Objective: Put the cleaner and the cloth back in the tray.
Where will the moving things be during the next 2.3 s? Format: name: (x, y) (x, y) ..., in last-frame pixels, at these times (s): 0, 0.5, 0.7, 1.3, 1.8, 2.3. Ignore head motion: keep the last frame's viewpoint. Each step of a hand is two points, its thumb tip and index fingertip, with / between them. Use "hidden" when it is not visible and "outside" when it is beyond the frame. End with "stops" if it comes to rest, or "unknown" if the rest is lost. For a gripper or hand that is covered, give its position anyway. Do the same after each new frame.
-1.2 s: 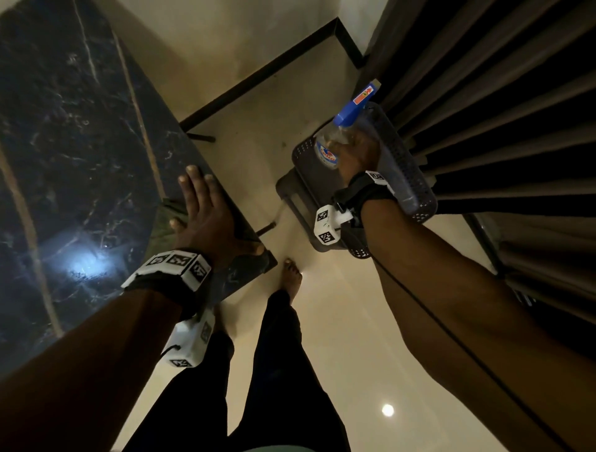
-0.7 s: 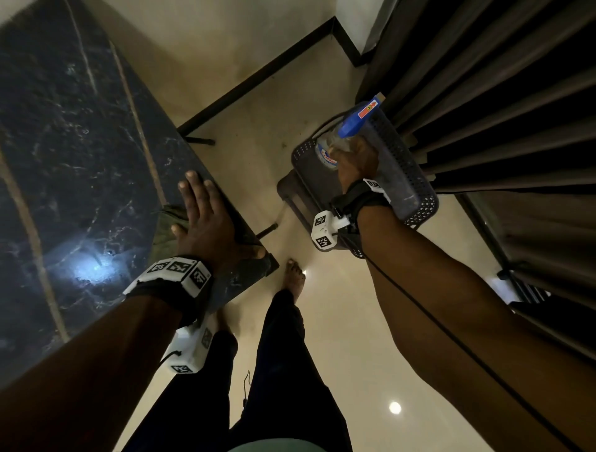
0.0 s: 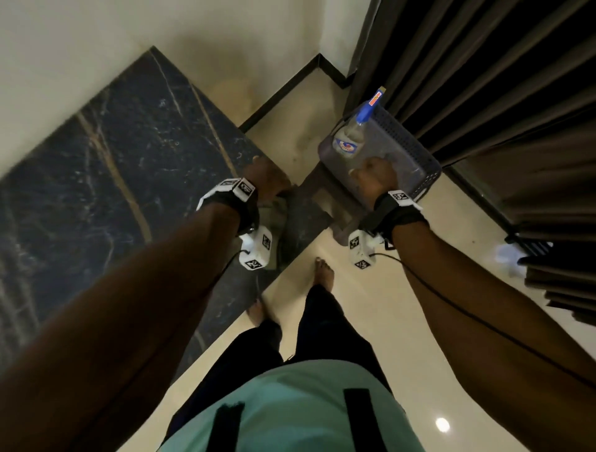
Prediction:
olive green cloth: (273, 216) (256, 227) (248, 233) (363, 211) (397, 173) (390, 171)
left hand: (292, 184)/(276, 168) (226, 246)/(222, 222) (212, 259)/(206, 229) (327, 226)/(286, 183) (336, 224)/(288, 185) (338, 227)/(290, 185)
right hand: (351, 171)/(359, 171) (256, 233)/(289, 218) (253, 241)/(268, 232) (370, 216)/(378, 208) (401, 179)/(407, 178) (393, 180)/(393, 190)

